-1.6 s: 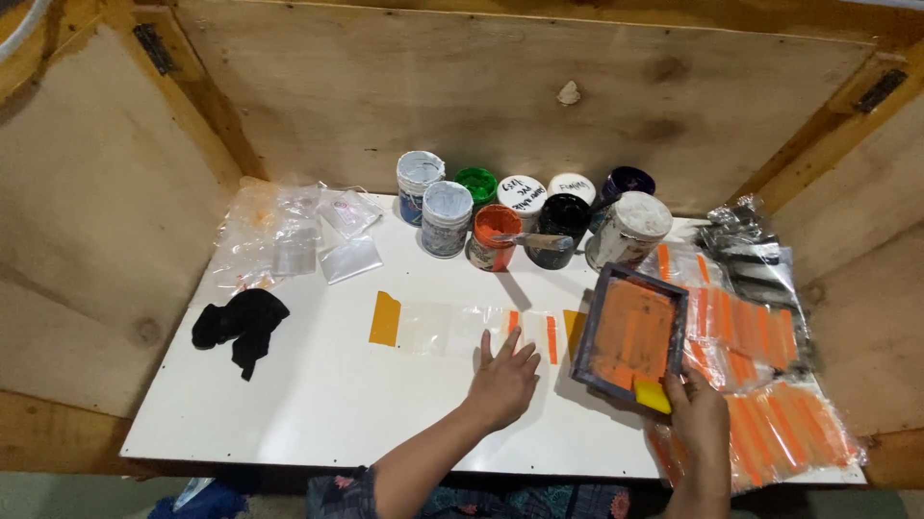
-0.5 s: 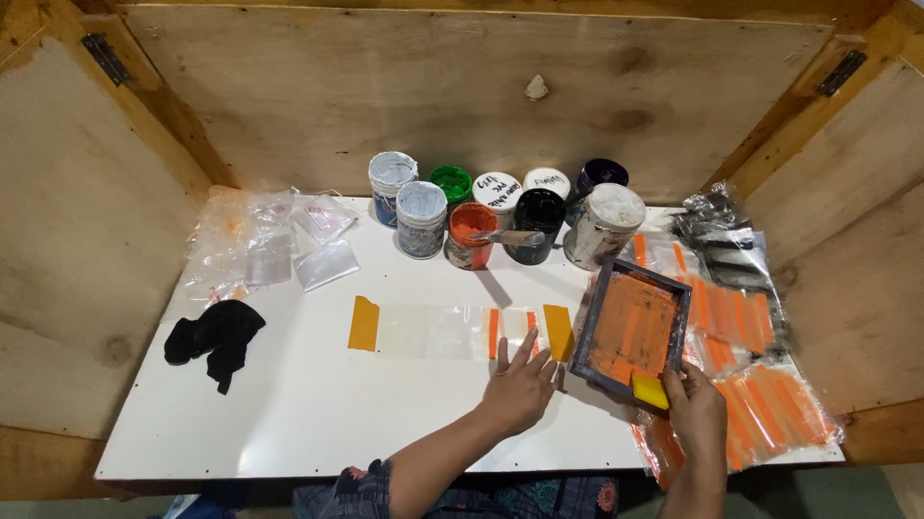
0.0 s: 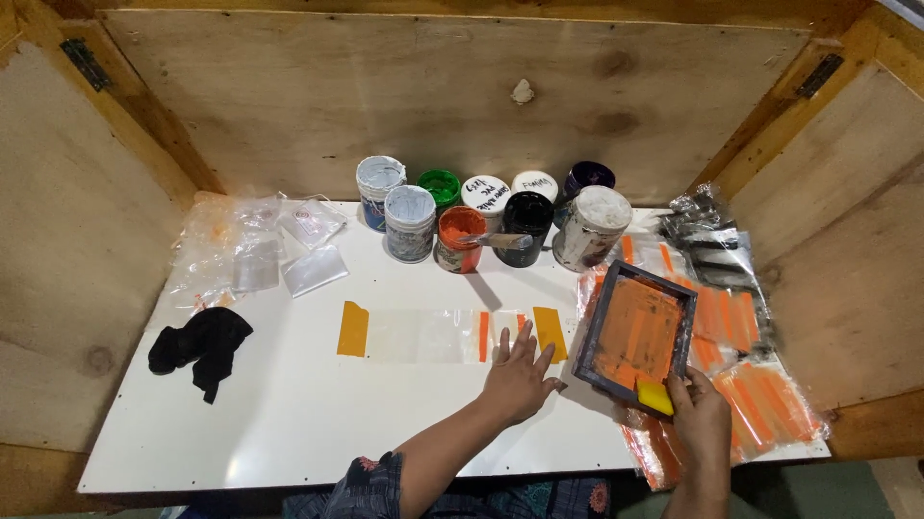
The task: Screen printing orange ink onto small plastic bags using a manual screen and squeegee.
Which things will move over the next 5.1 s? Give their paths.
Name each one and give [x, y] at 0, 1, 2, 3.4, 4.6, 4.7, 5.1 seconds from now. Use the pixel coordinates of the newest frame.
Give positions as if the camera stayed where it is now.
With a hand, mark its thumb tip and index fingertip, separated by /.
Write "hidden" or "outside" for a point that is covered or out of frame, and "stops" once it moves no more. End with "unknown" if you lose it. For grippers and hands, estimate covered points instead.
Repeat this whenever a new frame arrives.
dark-framed printing screen with orange ink: [637, 336] [625, 335] [570, 324] [444, 334] stops
yellow squeegee: [654, 395] [645, 393] [596, 376] [477, 376] [469, 379] stops
clear plastic bag strip with orange stripes: [450, 336] [449, 337] [444, 339] [510, 330] stops
left hand: [561, 381]/[552, 346] [506, 357]/[511, 333] [381, 329]/[377, 336] [370, 337]/[362, 318] [369, 336]/[364, 319] stops
right hand: [673, 376]/[675, 373] [663, 372]/[664, 368] [609, 354]/[609, 347] [482, 351]/[484, 341] [473, 356]/[480, 346] stops

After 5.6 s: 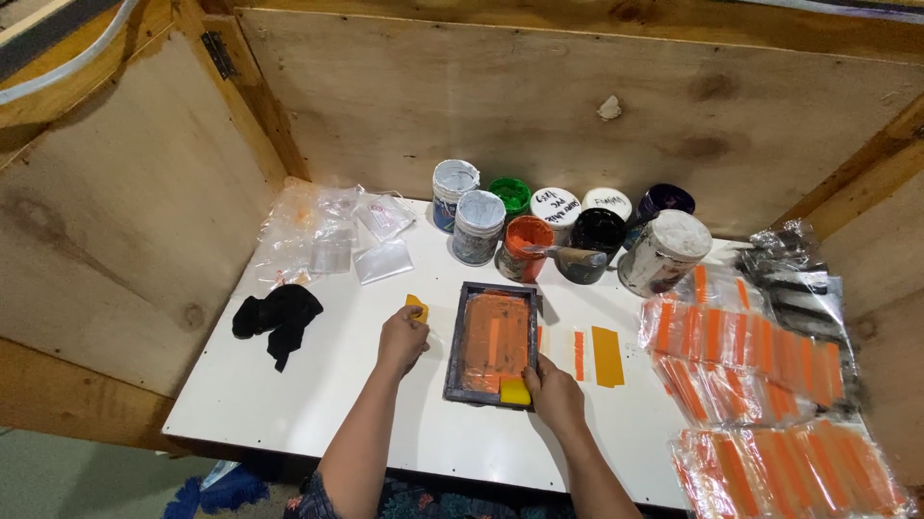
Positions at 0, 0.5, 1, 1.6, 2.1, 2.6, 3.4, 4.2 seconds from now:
rectangular yellow tape piece: [608, 356] [608, 356] [603, 360] [600, 372] stops
right hand: [528, 368]/[527, 358] [574, 356]/[573, 356] [597, 342]/[601, 342] [592, 330]/[596, 332] [593, 330]/[589, 332] [585, 327]/[587, 331] [591, 342]/[589, 333] [589, 350]/[591, 338]

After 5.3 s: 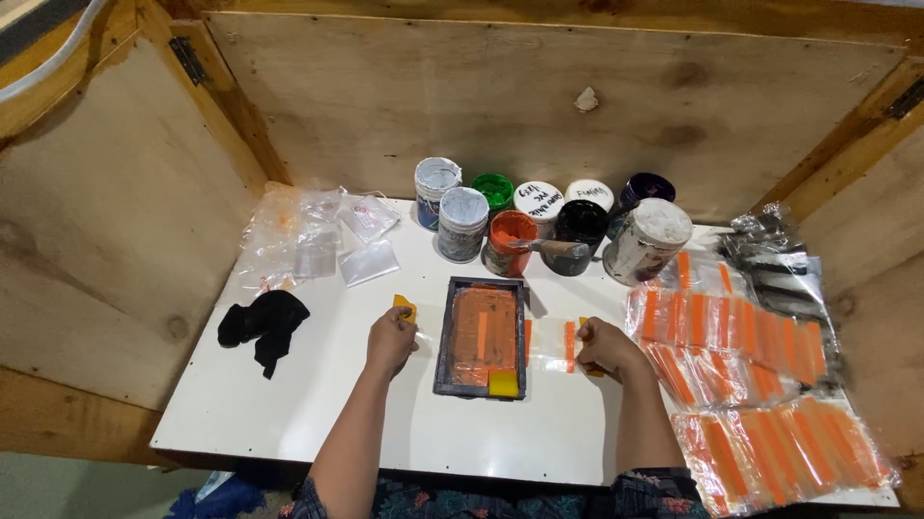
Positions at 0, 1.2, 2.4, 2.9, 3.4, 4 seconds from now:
left hand: [410, 327]/[407, 313] [410, 329]/[402, 314] [408, 323]/[403, 311] [468, 321]/[459, 298] [464, 322]/[446, 296] [458, 321]/[455, 299]
right hand: [580, 366]/[579, 342] [577, 364]/[579, 345] [589, 339]/[593, 330] [508, 408]/[502, 386] stops

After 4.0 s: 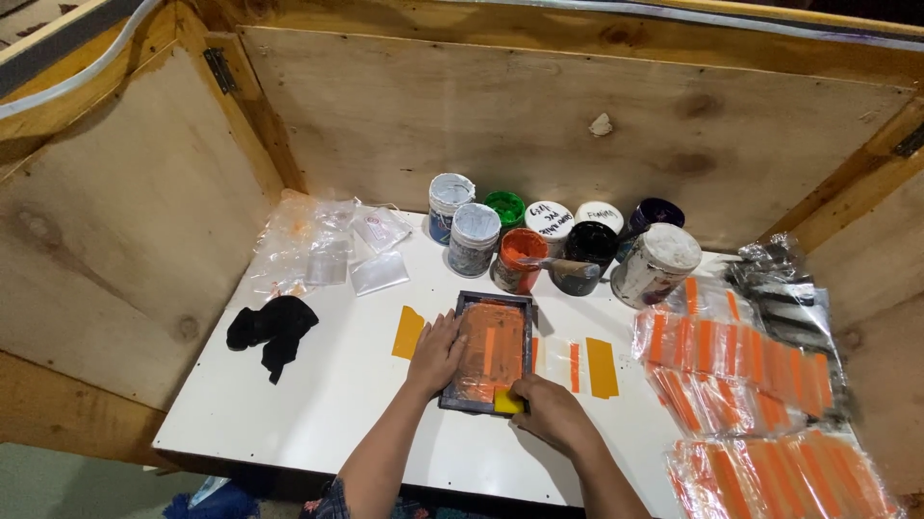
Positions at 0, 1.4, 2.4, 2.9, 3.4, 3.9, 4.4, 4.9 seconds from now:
yellow squeegee: [507, 399] [499, 385] [486, 390] [486, 388] [486, 383] [488, 377] stops
right hand: [515, 422]/[511, 402] [504, 396]/[497, 388] [499, 395]/[491, 401] [496, 393]/[490, 391] [498, 396]/[491, 386] [497, 387]/[491, 382] stops

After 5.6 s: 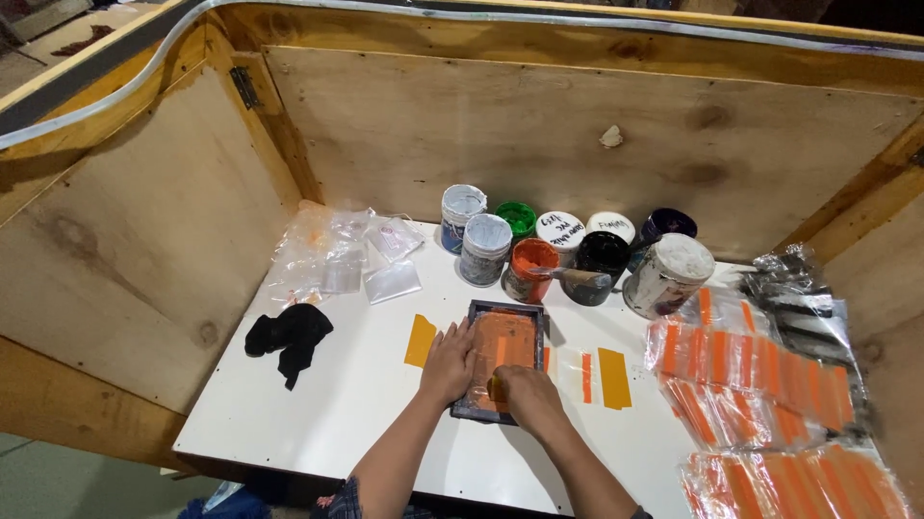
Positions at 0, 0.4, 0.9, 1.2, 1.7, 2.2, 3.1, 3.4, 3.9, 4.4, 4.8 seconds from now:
right hand: [505, 397]/[500, 392] [507, 397]/[499, 392] [507, 392]/[501, 386] [507, 397]/[502, 388] [515, 378]/[502, 387] stops

